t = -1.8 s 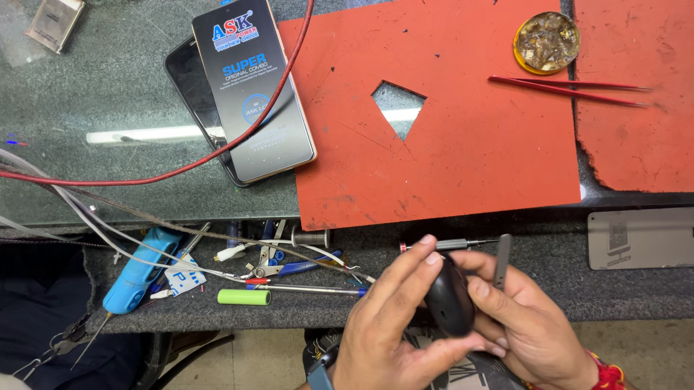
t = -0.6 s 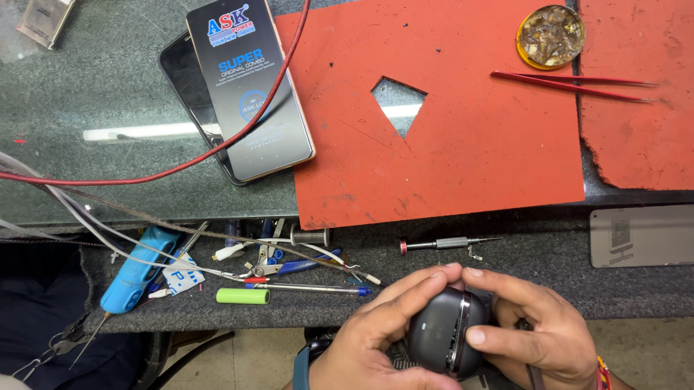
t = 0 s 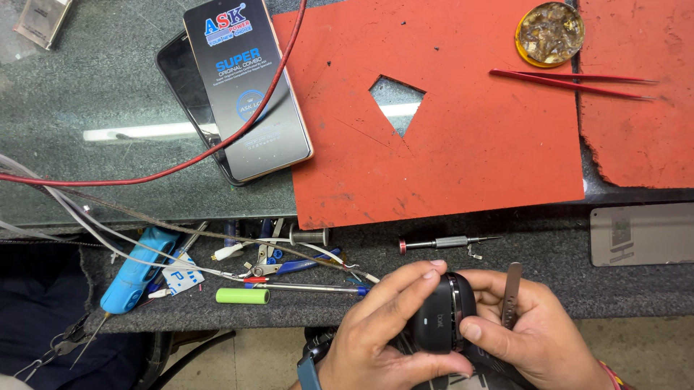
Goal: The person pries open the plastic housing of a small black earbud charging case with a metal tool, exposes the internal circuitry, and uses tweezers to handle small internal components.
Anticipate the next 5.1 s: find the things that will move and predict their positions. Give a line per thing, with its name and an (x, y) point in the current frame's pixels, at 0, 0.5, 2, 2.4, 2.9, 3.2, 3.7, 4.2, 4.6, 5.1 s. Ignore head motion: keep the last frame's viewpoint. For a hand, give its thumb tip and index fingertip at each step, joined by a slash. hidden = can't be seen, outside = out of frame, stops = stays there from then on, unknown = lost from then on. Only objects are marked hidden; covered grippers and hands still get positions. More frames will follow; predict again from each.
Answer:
black earbud charging case: (444, 314) (444, 310) (434, 308) (430, 303) (437, 299) (442, 309) (441, 311) (463, 308) (464, 323) (447, 294)
silver perforated metal tweezers: (507, 312) (510, 304) (506, 355) (493, 343) (506, 299) (511, 308) (500, 304) (503, 306) (497, 289) (495, 298)
left hand: (464, 382)/(434, 279) (459, 377)/(427, 266) (430, 330)/(431, 272) (433, 312)/(436, 273) (462, 343)/(413, 236) (462, 363)/(427, 257) (457, 370)/(430, 262) (444, 351)/(432, 252) (460, 366)/(445, 281) (436, 319)/(414, 268)
right hand: (471, 325)/(453, 289) (475, 320)/(456, 285) (457, 335)/(457, 296) (447, 326)/(448, 284) (459, 319)/(455, 256) (473, 357)/(449, 260) (464, 359)/(440, 263) (497, 335)/(450, 257) (478, 294)/(443, 240) (477, 308)/(433, 264)

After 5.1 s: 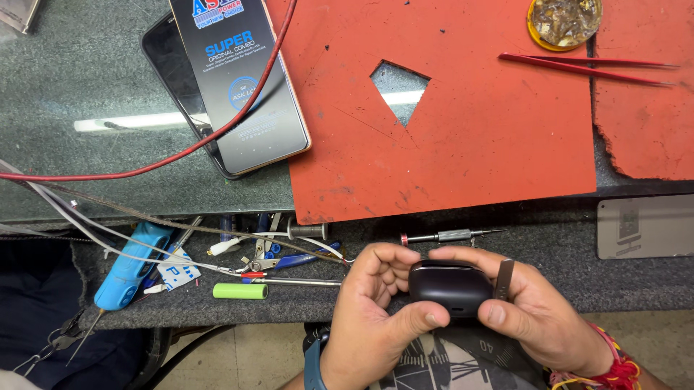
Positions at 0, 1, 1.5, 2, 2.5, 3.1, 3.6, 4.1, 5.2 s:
black earbud charging case: (451, 289) (464, 310) (456, 285) (438, 275) (450, 286) (433, 267) (443, 283) stops
silver perforated metal tweezers: (501, 292) (537, 310) (530, 304) (512, 278) (524, 283) (539, 322) (541, 350) (545, 310) (560, 289)
left hand: (441, 316)/(416, 262) (441, 370)/(423, 262) (438, 320)/(425, 247) (429, 312)/(443, 297) (439, 312)/(422, 242) (429, 309)/(404, 248) (443, 333)/(410, 273) (428, 318)/(406, 268) (439, 319)/(408, 237)
right hand: (483, 304)/(436, 257) (488, 354)/(458, 269) (464, 329)/(467, 254) (472, 291)/(463, 237) (479, 298)/(455, 249) (460, 310)/(486, 264) (456, 325)/(482, 287) (469, 331)/(501, 244) (487, 326)/(487, 264)

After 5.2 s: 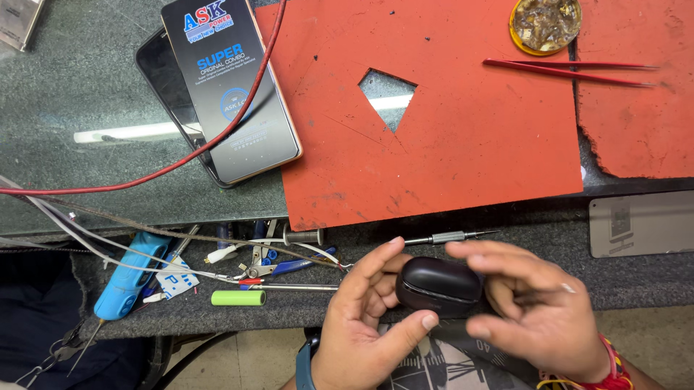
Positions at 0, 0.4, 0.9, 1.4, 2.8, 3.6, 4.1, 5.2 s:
black earbud charging case: (438, 287) (446, 290) (438, 282) (447, 287) (443, 291) (436, 293) (432, 295) (427, 299)
silver perforated metal tweezers: (548, 290) (525, 285) (536, 323) (537, 322) (521, 320) (520, 340) (530, 353) (458, 332)
left hand: (430, 323)/(399, 242) (435, 329)/(402, 241) (430, 322)/(406, 248) (432, 324)/(401, 243) (436, 330)/(420, 257) (437, 318)/(421, 261) (442, 323)/(422, 272) (421, 310)/(412, 270)
right hand: (478, 329)/(477, 267) (489, 295)/(471, 262) (464, 329)/(476, 278) (464, 330)/(478, 275) (449, 328)/(475, 255) (459, 318)/(459, 286) (460, 316)/(461, 289) (419, 328)/(435, 267)

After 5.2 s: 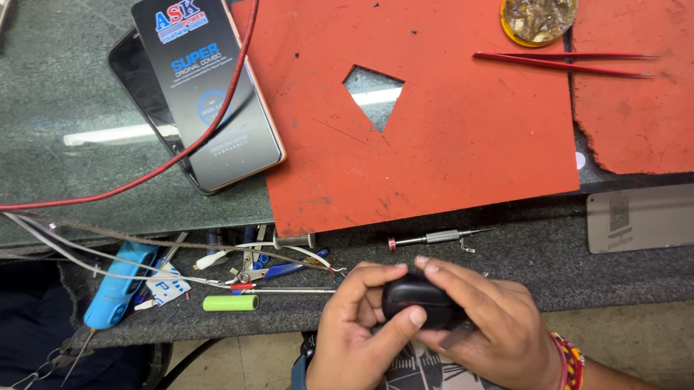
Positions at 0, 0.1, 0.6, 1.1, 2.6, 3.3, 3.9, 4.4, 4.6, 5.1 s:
black earbud charging case: (423, 302) (421, 309) (423, 294) (432, 301) (446, 309) (430, 297) (432, 297) (429, 306) (434, 304) (435, 298)
silver perforated metal tweezers: (455, 337) (464, 348) (476, 322) (514, 301) (500, 324) hidden hidden (517, 321) (520, 314) (491, 286)
left hand: (417, 314)/(408, 272) (417, 322)/(407, 279) (422, 338)/(404, 261) (419, 332)/(394, 253) (431, 339)/(422, 276) (423, 335)/(410, 262) (416, 319)/(409, 279) (420, 335)/(417, 277) (434, 354)/(421, 273) (429, 339)/(424, 287)
right hand: (416, 332)/(430, 271) (416, 335)/(428, 276) (417, 332)/(431, 257) (457, 316)/(451, 268) (452, 329)/(451, 282) (428, 327)/(439, 266) (443, 333)/(447, 269) (444, 340)/(454, 274) (452, 341)/(463, 276) (465, 291)/(448, 295)

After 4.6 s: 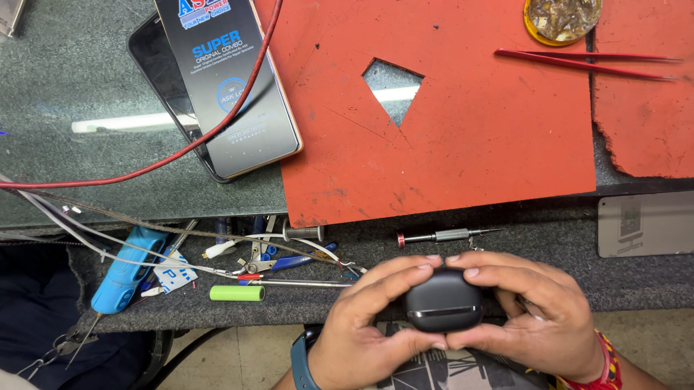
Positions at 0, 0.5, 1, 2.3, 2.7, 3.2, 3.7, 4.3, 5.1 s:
black earbud charging case: (445, 301) (445, 296) (442, 294) (414, 288) (411, 283) (415, 286) (416, 290) (418, 293) (414, 288)
silver perforated metal tweezers: (531, 314) (501, 285) (501, 284) (553, 268) (532, 327) (519, 352) (509, 356) (526, 328) (533, 296)
left hand: (443, 351)/(434, 270) (439, 336)/(434, 285) (436, 330)/(431, 285) (381, 245)/(447, 274) (378, 234)/(442, 277) (386, 235)/(440, 279) (391, 246)/(440, 284) (401, 257)/(437, 288) (381, 238)/(438, 279)
right hand: (461, 339)/(474, 274) (476, 289)/(457, 294) (467, 301)/(453, 266) (536, 277)/(528, 266) (484, 331)/(504, 323) (466, 334)/(485, 330) (464, 341)/(484, 338) (458, 323)/(497, 324) (494, 318)/(505, 294)

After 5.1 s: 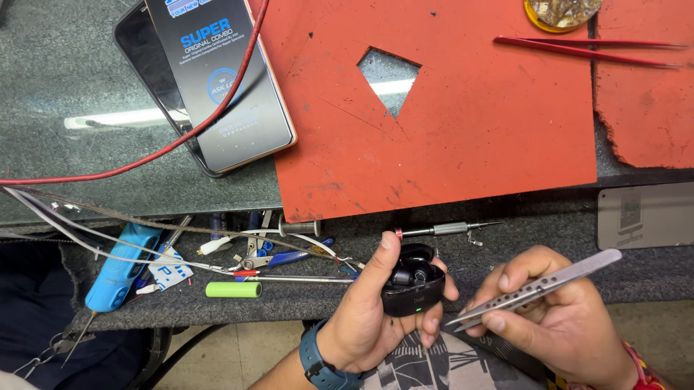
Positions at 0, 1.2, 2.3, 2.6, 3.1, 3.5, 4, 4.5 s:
silver perforated metal tweezers: (534, 289) (522, 332) (507, 340) (513, 307) (510, 300) (551, 315) (575, 282) (508, 232)
left hand: (379, 232)/(438, 273) (381, 233)/(444, 271) (385, 244)/(436, 275) (390, 247)/(439, 276) (384, 244)/(437, 280) (380, 239)/(440, 275) (395, 247)/(442, 262) (431, 303)/(439, 280)
right hand: (494, 312)/(505, 288) (468, 324)/(489, 306) (443, 312)/(461, 301) (456, 312)/(473, 291) (455, 309)/(469, 288) (486, 312)/(506, 288) (524, 299)/(536, 268) (511, 249)/(511, 213)

